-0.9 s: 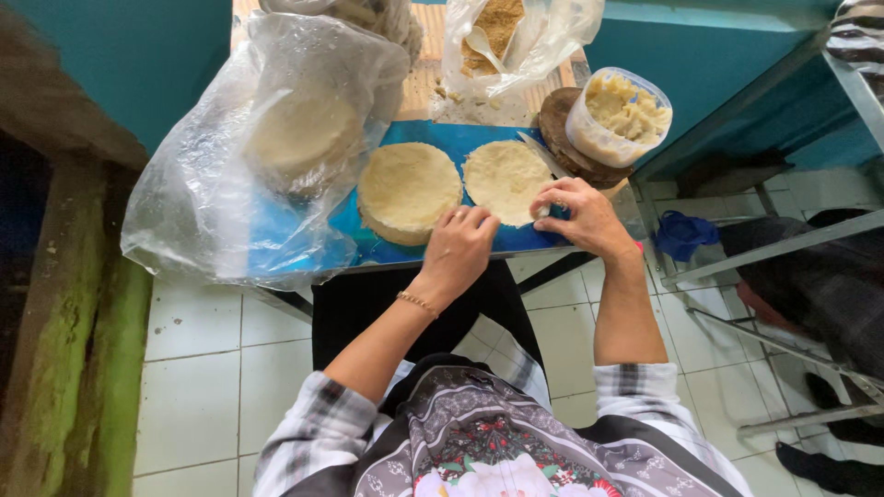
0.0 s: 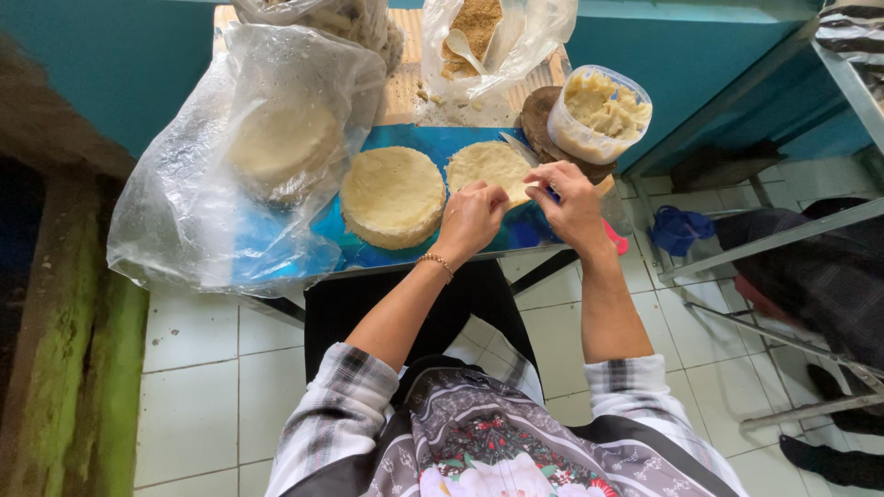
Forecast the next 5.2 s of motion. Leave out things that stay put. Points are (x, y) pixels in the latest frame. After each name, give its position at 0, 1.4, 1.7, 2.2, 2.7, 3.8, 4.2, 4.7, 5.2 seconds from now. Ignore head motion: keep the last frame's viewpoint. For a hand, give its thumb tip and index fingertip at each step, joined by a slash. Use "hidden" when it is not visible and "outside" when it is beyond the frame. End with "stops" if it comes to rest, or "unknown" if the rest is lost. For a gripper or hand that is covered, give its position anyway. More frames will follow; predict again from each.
round yellowish pastry wrapper: (490, 173) (500, 248) (478, 265) (478, 291) (462, 309) (456, 302) (456, 309) (490, 264) (494, 288)
thin pale pastry wrapper: hidden hidden hidden hidden hidden (496, 281) (524, 298) hidden hidden
left hand: (510, 197)/(507, 200) (480, 235)/(481, 227) (462, 268)/(462, 258) (471, 299)/(472, 292) (475, 309)/(461, 289) (439, 296)/(446, 288) (427, 298)/(432, 287) (471, 294)/(471, 275) (495, 326)/(489, 291)
right hand: (527, 192)/(527, 182) (512, 223)/(517, 220) (515, 260)/(521, 255) (496, 285)/(500, 276) (474, 298)/(475, 293) (507, 280)/(517, 277) (555, 271)/(559, 266) (527, 279)/(526, 251) (510, 268)/(513, 262)

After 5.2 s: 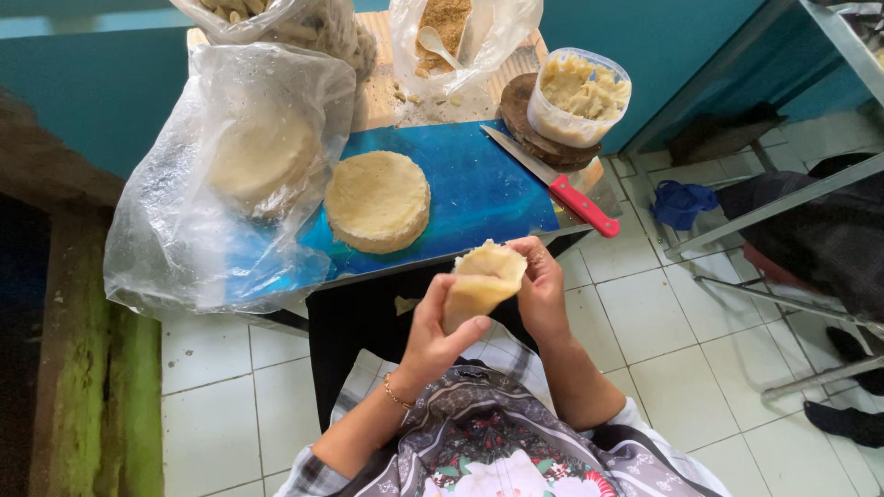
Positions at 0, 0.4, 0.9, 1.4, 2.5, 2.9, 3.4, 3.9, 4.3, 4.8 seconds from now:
round yellowish pastry wrapper: (483, 282) (492, 304) (484, 272) (475, 267) (506, 153) (476, 163) stops
thin pale pastry wrapper: hidden hidden hidden (499, 257) (589, 251) (594, 262) (520, 288) (401, 175) (386, 191) (382, 194)
left hand: (489, 319)/(480, 284) (482, 278)/(474, 273) (476, 284)/(469, 280) (463, 281)/(457, 273) (468, 123)/(464, 119) (475, 314)/(482, 293) (470, 271)/(479, 226) (387, 144)/(387, 135) (366, 217)/(370, 211) (352, 223)/(362, 211)
right hand: (503, 259)/(505, 253) (505, 263)/(516, 257) (497, 265)/(511, 253) (487, 269)/(499, 255) (611, 234)/(621, 223) (618, 244)/(626, 236) (540, 262)/(532, 245) (443, 139)/(444, 123) (415, 206)/(412, 198) (418, 222)/(411, 215)

